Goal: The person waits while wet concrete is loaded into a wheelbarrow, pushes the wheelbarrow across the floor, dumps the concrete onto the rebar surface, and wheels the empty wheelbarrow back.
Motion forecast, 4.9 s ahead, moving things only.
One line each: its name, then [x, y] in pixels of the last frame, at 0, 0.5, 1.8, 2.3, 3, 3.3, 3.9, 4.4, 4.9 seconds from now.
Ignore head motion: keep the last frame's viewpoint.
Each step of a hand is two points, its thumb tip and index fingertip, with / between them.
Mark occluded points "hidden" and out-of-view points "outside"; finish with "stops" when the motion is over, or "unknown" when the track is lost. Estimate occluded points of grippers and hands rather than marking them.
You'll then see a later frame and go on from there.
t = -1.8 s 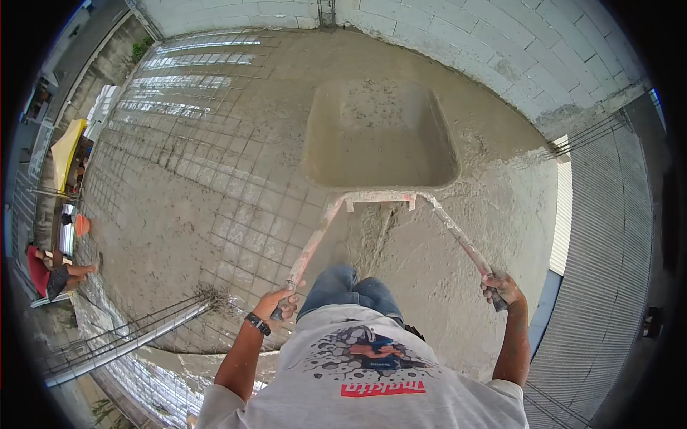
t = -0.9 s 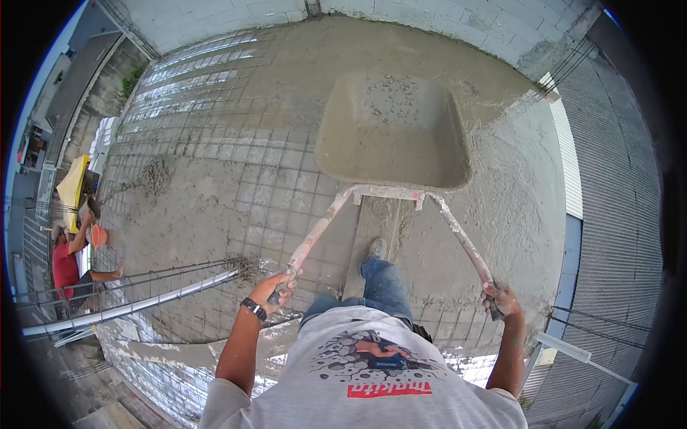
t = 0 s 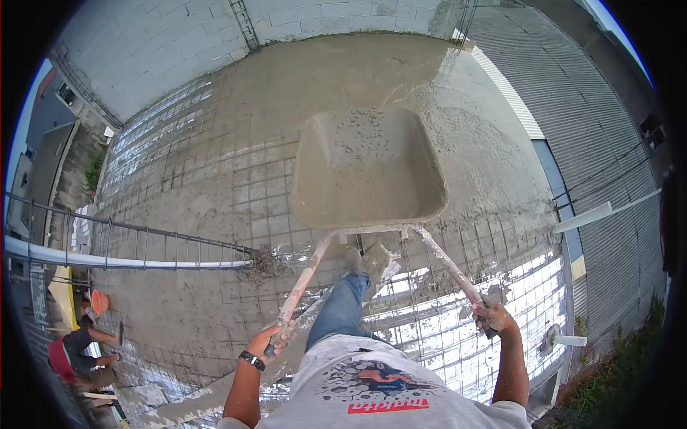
cement-coated wheelbarrow: [369, 177] [335, 309] outside outside outside outside outside outside outside
left hand: [279, 327]/[292, 324] [235, 396]/[247, 392] outside outside outside outside outside outside outside
right hand: [475, 307]/[474, 304] [413, 425]/[414, 422] outside outside outside outside outside outside outside

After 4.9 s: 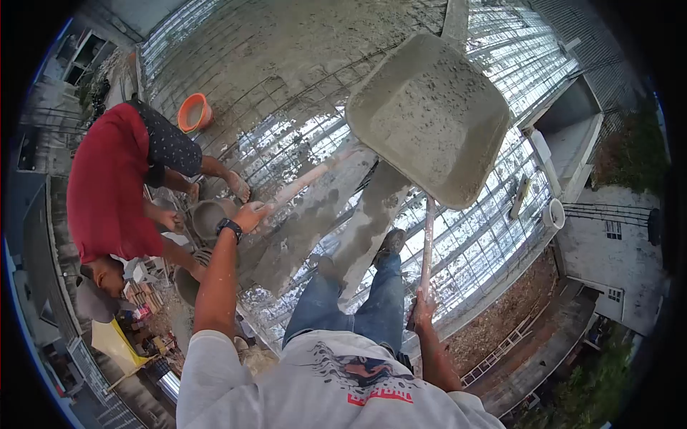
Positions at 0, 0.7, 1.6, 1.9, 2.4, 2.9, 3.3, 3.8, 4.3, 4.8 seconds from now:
cement-coated wheelbarrow: [424, 129] [389, 223] [242, 308] [195, 339] stops
left hand: [276, 203]/[272, 206] [244, 291]/[226, 282] [241, 319]/[233, 310] [232, 316]/[226, 309] [253, 363]/[248, 364] [261, 382]/[268, 381] [244, 385]/[246, 387] [210, 386]/[208, 387] [216, 386]/[213, 387] [206, 388]/[204, 386]
right hand: [426, 285]/[421, 298] [364, 345]/[362, 353] [344, 351]/[346, 357] [339, 354]/[344, 359] [326, 338]/[335, 337] [229, 305]/[240, 301] [222, 299]/[236, 296] stops

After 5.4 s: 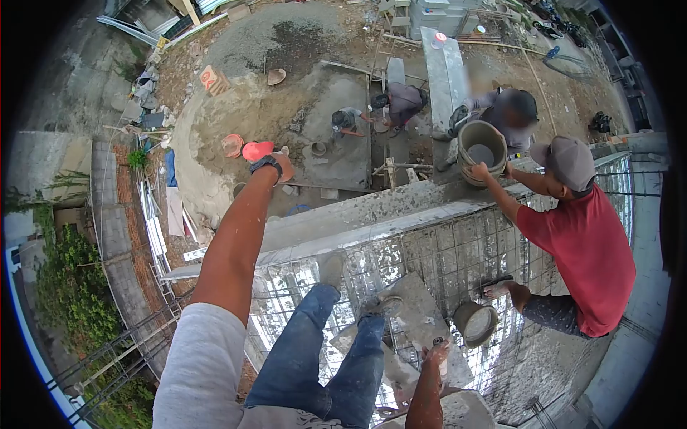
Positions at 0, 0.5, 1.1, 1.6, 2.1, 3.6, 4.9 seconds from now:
left hand: [285, 168]/[282, 147] [306, 203]/[305, 181] [305, 238]/[297, 215] [323, 246]/[315, 224] [347, 278]/[345, 259] [342, 290]/[333, 277] [337, 291]/[333, 276]
right hand: [450, 339]/[445, 348] [450, 340]/[441, 346] [448, 341]/[443, 347] [481, 277]/[486, 281] [460, 276]/[465, 280] [425, 287]/[426, 288] [415, 288]/[414, 295]

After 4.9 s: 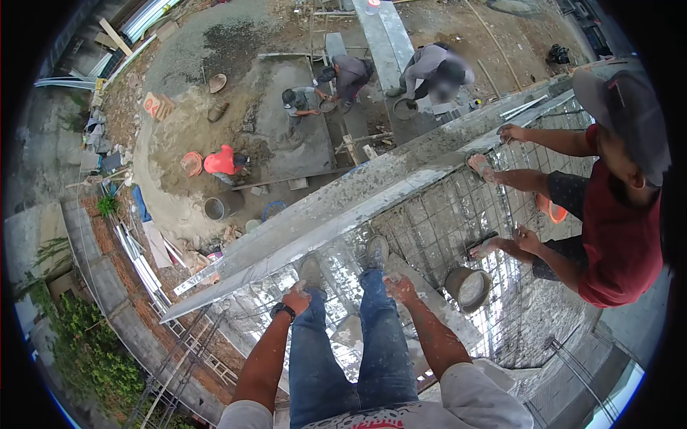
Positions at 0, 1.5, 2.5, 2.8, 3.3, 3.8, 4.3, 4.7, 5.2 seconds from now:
left hand: [308, 297]/[301, 282] [359, 348]/[359, 326] [352, 356]/[358, 332] [339, 344]/[343, 322] [377, 378]/[383, 362] [371, 387]/[375, 375] [374, 375]/[378, 363] [376, 339]/[379, 325] [384, 361]/[388, 348]
right hand: [384, 277]/[385, 283] [365, 418]/[357, 416] [331, 407]/[319, 404] [322, 415]/[315, 411] [342, 418]/[337, 415] outside [345, 425]/[336, 421] [338, 425]/[331, 422] [332, 421]/[324, 416]

